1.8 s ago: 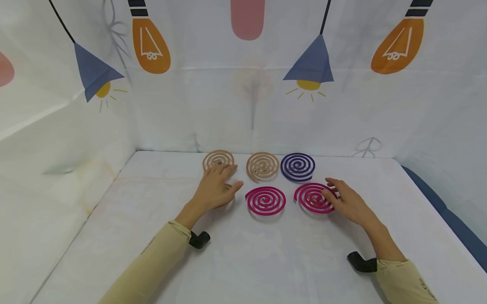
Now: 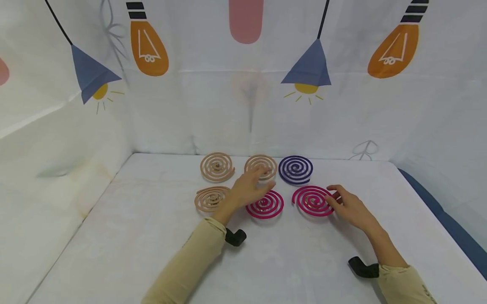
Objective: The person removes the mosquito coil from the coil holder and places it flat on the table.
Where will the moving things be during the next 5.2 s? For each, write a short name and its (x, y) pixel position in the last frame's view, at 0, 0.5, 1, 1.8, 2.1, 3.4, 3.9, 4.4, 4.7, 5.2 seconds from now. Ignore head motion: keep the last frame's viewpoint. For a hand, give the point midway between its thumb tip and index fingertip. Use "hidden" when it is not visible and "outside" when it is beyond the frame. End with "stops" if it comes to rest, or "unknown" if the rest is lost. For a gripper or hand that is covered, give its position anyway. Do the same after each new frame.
left hand: (274, 176) (283, 182) (290, 186) (297, 192) (298, 193) (300, 194) (299, 193) (296, 188) (294, 188) (290, 187)

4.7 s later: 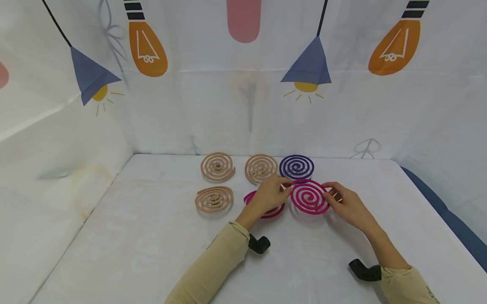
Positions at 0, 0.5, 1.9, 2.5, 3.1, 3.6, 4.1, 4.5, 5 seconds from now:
magenta spiral mosquito coil: (310, 197) (305, 198) (289, 206) (284, 207) (279, 212) (277, 216) (272, 227) (272, 232) (270, 238)
left hand: (295, 187) (291, 187) (275, 190) (269, 193) (264, 197) (261, 202) (257, 212) (257, 218) (256, 224)
right hand: (325, 193) (321, 194) (302, 201) (299, 202) (296, 206) (292, 208) (288, 215) (286, 220) (286, 226)

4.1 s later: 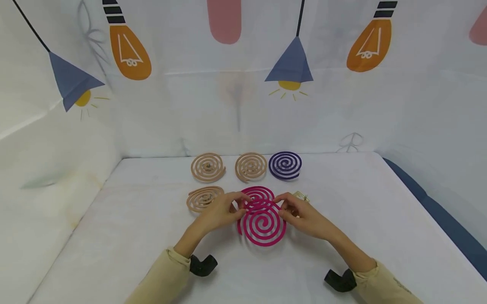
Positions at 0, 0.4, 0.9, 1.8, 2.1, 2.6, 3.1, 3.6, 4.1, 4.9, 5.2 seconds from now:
magenta spiral mosquito coil: (263, 223) (263, 228) (262, 234) (260, 241) (260, 243) stops
left hand: (248, 210) (248, 216) (247, 221) (245, 229) (245, 230) (246, 232) (246, 231) (247, 233) (248, 234) (247, 230) (246, 226)
right hand: (277, 211) (276, 215) (276, 221) (273, 229) stops

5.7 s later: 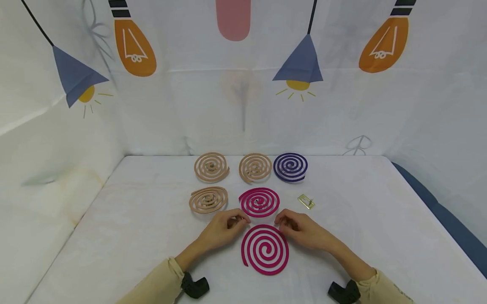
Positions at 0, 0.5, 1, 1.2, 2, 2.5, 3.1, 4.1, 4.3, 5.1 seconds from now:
left hand: (248, 226) (242, 212) (239, 204) stops
right hand: (280, 229) (285, 216) (285, 205) (284, 204) (279, 201) stops

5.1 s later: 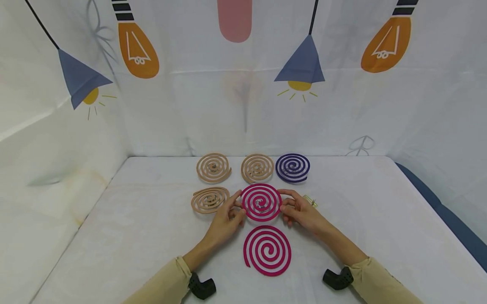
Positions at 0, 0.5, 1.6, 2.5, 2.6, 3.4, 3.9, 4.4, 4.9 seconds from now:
magenta spiral mosquito coil: (262, 202) (263, 205) (264, 207) (264, 213) (264, 214) (265, 216) (266, 219) (265, 220) (265, 223)
left hand: (243, 202) (244, 204) (245, 204) (243, 207) (243, 207) (245, 208) stops
right hand: (280, 201) (282, 201) (282, 202) (283, 206) (283, 206) (282, 208) (282, 209) stops

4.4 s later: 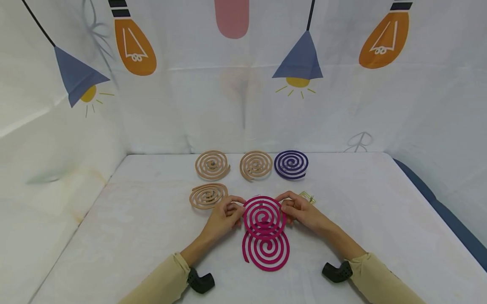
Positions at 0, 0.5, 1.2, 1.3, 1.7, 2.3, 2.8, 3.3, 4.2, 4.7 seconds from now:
magenta spiral mosquito coil: (264, 217) (264, 220) (264, 223) (265, 225) (265, 228) (265, 231) (264, 235) (264, 237) (265, 242) (266, 243)
left hand: (245, 208) (246, 208) (249, 213) (249, 214) (249, 217) (251, 218) (252, 221) (252, 224) (253, 227) (254, 228)
right hand: (280, 207) (280, 208) (280, 212) (280, 212) (280, 215) (280, 218) (279, 219) (279, 223) (280, 227) (280, 227)

